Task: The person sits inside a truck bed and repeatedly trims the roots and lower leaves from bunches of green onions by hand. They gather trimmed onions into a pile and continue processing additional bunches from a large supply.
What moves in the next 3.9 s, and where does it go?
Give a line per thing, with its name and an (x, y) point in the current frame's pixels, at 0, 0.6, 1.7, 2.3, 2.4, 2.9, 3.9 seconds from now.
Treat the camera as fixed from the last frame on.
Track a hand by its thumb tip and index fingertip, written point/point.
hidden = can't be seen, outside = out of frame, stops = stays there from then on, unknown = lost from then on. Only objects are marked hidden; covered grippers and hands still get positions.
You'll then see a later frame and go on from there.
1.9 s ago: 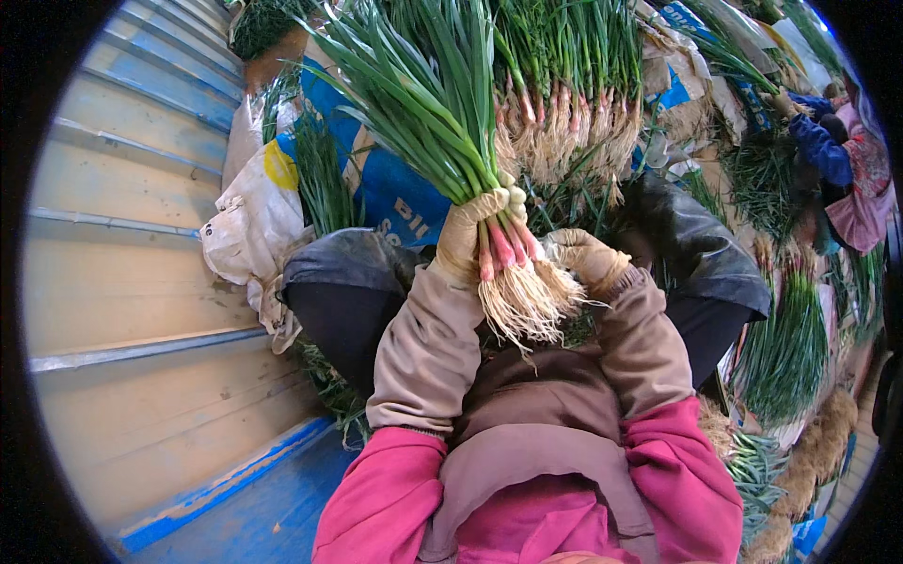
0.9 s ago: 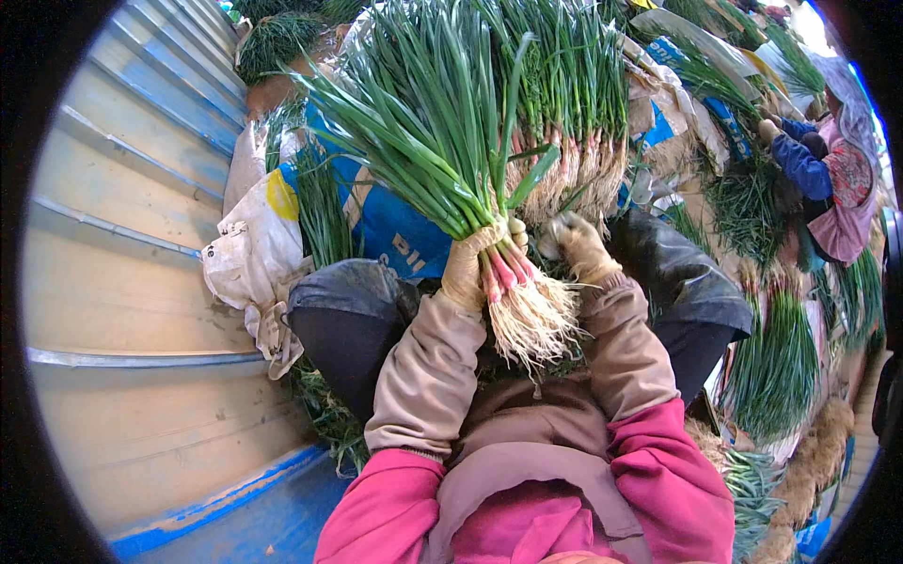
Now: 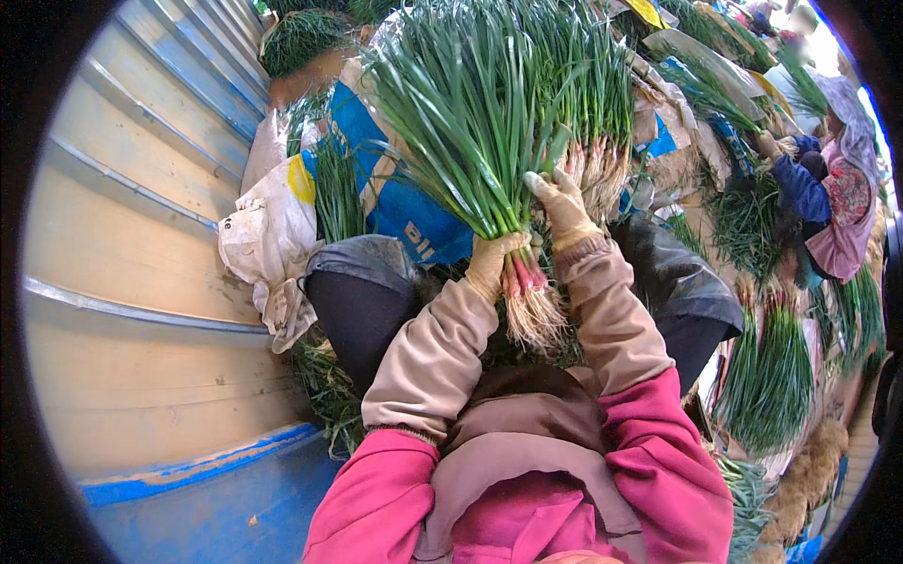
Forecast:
thick bunch of green onions: (480, 186) (476, 170) (482, 66) (470, 66) (482, 68) (472, 9) (320, 259)
left hand: (513, 230)/(521, 229) (502, 200)/(537, 203) (565, 49)/(591, 71) (546, 31)/(605, 56) (553, 36)/(611, 62) outside/(509, 5) (329, 297)/(340, 296)
right hand: (530, 177)/(530, 168) (573, 223)/(566, 233) (628, 197)/(647, 174) (629, 207)/(641, 186) (623, 168)/(636, 155) (581, 158)/(590, 127) (550, 279)/(547, 264)

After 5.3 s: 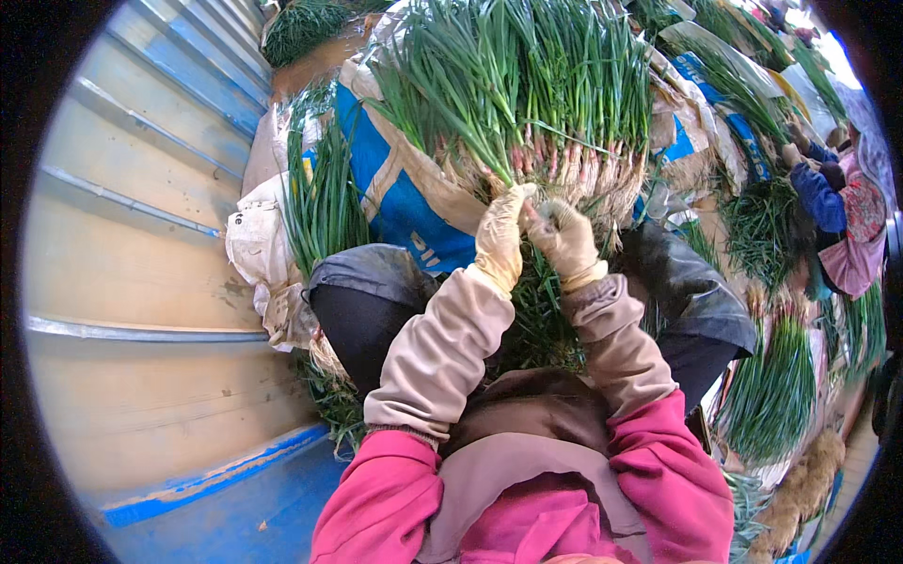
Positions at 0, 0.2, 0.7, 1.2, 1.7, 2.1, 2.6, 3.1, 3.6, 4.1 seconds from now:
bunch of green onions: (483, 152) (464, 187) (482, 206) (497, 204) (519, 196) (488, 199) (473, 180) (501, 204) (505, 217) (511, 221)
left hand: (512, 193)/(526, 188) (490, 223)/(511, 230) (495, 243)/(511, 255) (504, 242)/(517, 252) (521, 244)/(531, 253) (496, 235)/(513, 241) (495, 215)/(514, 207) (540, 248)/(541, 252) (529, 259)/(535, 263) (539, 258)/(542, 262)
right hand: (534, 220)/(539, 219) (547, 221)/(547, 219) (512, 207)/(510, 208) (522, 204)/(517, 204) (538, 197)/(531, 205) (542, 202)/(536, 210) (562, 196)/(563, 186) (539, 236)/(536, 238) (551, 231)/(530, 237) (558, 197)/(547, 201)

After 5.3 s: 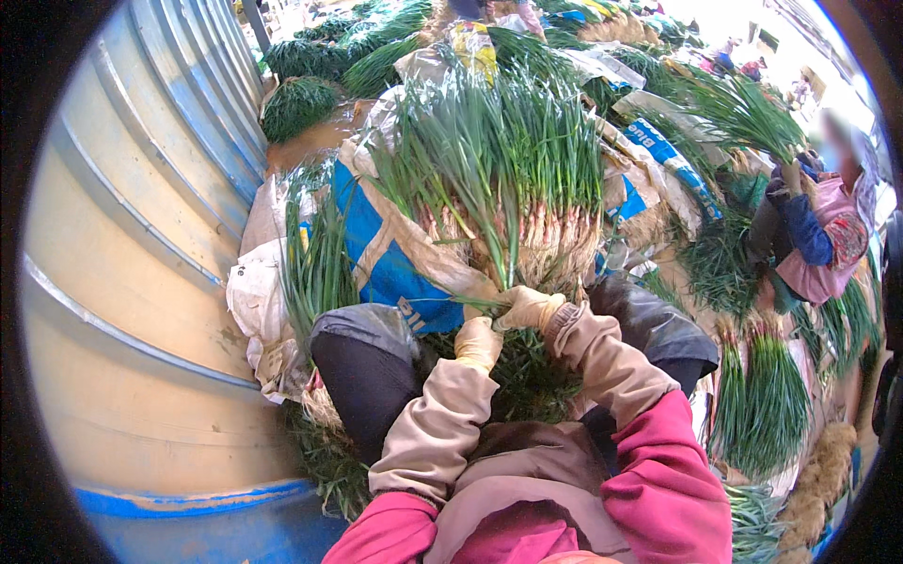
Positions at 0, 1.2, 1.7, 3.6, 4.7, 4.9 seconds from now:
bunch of green onions: (502, 254) (448, 245) (451, 251) (463, 255) (466, 258) (466, 261)
left hand: (504, 323)/(494, 327) (473, 272)/(474, 268) (476, 268)/(482, 270) (498, 275)/(505, 275) (509, 289)/(502, 288) (511, 290)/(507, 291)
right hand: (497, 325)/(490, 310) (489, 239)/(489, 229) (518, 304)/(521, 300) (524, 293)/(524, 284) (491, 259)/(494, 245) (516, 254)/(513, 250)

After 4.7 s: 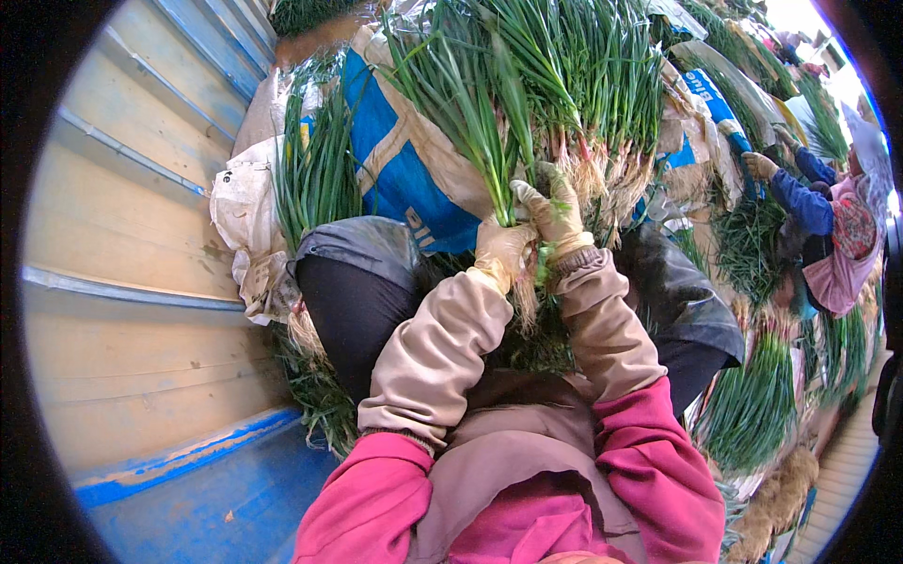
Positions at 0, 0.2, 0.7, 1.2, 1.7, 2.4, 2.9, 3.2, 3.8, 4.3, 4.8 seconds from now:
bunch of green onions: (494, 175) (493, 179) (512, 183) (513, 180) (502, 171) (483, 151) (492, 173) (483, 176) (491, 181) (492, 180) (495, 170)
left hand: (540, 220)/(532, 217) (542, 222)/(537, 221) (550, 231)/(550, 229) (547, 244)/(552, 236) (533, 210)/(545, 217) (527, 191)/(534, 187) (537, 216)/(539, 212) (517, 214)/(515, 209) (536, 232)/(532, 225) (537, 224)/(534, 221) (529, 203)/(544, 193)
right hand: (524, 181)/(530, 165) (556, 181)/(552, 175) (526, 215)/(520, 187) (533, 233)/(525, 215) (568, 216)/(573, 209) (612, 151)/(621, 146) (557, 192)/(541, 205) (533, 170)/(526, 174) (528, 180)/(541, 160) (555, 168)/(553, 159) (557, 240)/(545, 228)

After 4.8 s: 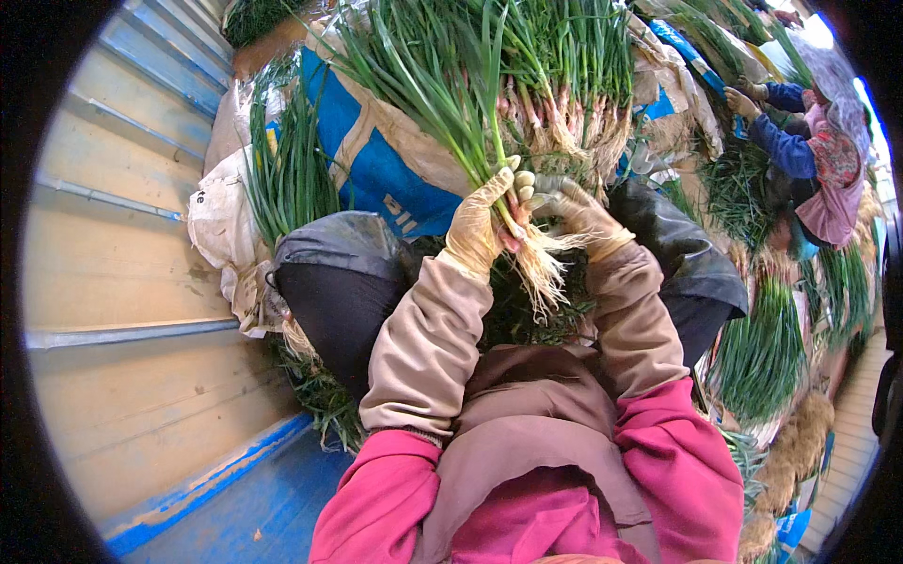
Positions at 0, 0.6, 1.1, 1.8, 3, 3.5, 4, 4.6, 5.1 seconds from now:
bunch of green onions: (466, 144) (457, 134) (470, 130) (452, 130) (462, 111) (466, 115) (463, 132) (478, 139) (479, 138)
left hand: (506, 172)/(520, 161) (500, 162)/(505, 151) (520, 166)/(525, 166) (493, 167)/(498, 166) (499, 160)/(504, 156) (502, 164)/(504, 154) (515, 172)/(512, 162) (524, 184)/(528, 180) (510, 189)/(511, 186)
right hand: (540, 207)/(527, 196) (573, 183)/(577, 171) (538, 190)/(543, 181) (535, 203)/(532, 201) (648, 119)/(651, 119) (671, 347)/(682, 328) (573, 134)/(576, 122) (544, 166)/(536, 167) (518, 156)/(510, 158)

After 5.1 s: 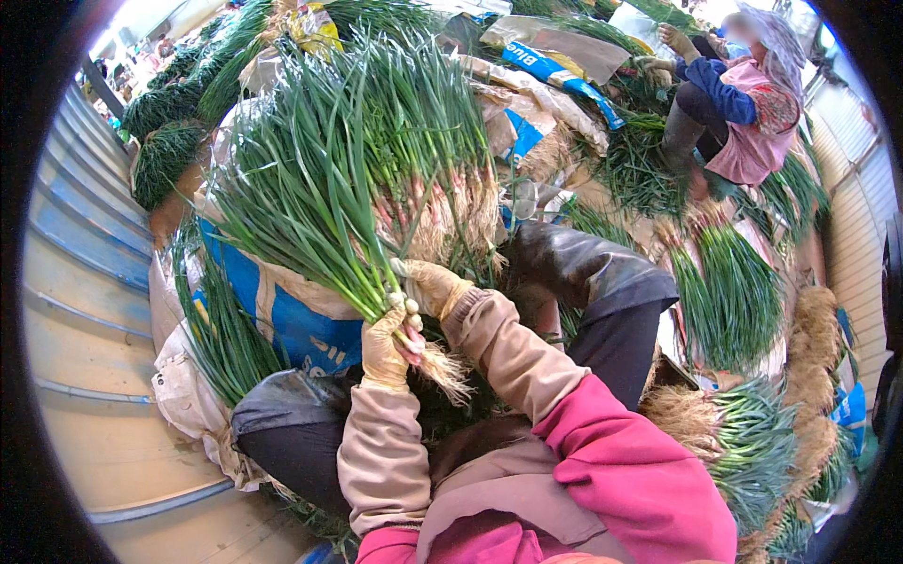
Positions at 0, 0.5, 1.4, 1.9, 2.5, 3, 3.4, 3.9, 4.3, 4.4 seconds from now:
bunch of green onions: (353, 268) (359, 276) (344, 269) (353, 271) (354, 272) (329, 268) (327, 274) (350, 265) (341, 272) (342, 277)
left hand: (397, 302)/(398, 298) (404, 308)/(406, 304) (395, 286)/(406, 275) (407, 286)/(416, 288) (410, 293)/(413, 299) (378, 293)/(379, 280) (379, 291)/(382, 279) (396, 291)/(400, 284) (392, 301)/(397, 292) (394, 301)/(400, 294)
right hand: (394, 267)/(388, 272) (395, 282)/(390, 260) (435, 225)/(435, 223) (443, 278)/(446, 276) (422, 267)/(424, 264) (387, 199)/(392, 184) (409, 191)/(413, 182) (445, 284)/(448, 281) (393, 253)/(378, 256) (401, 252)/(386, 254)

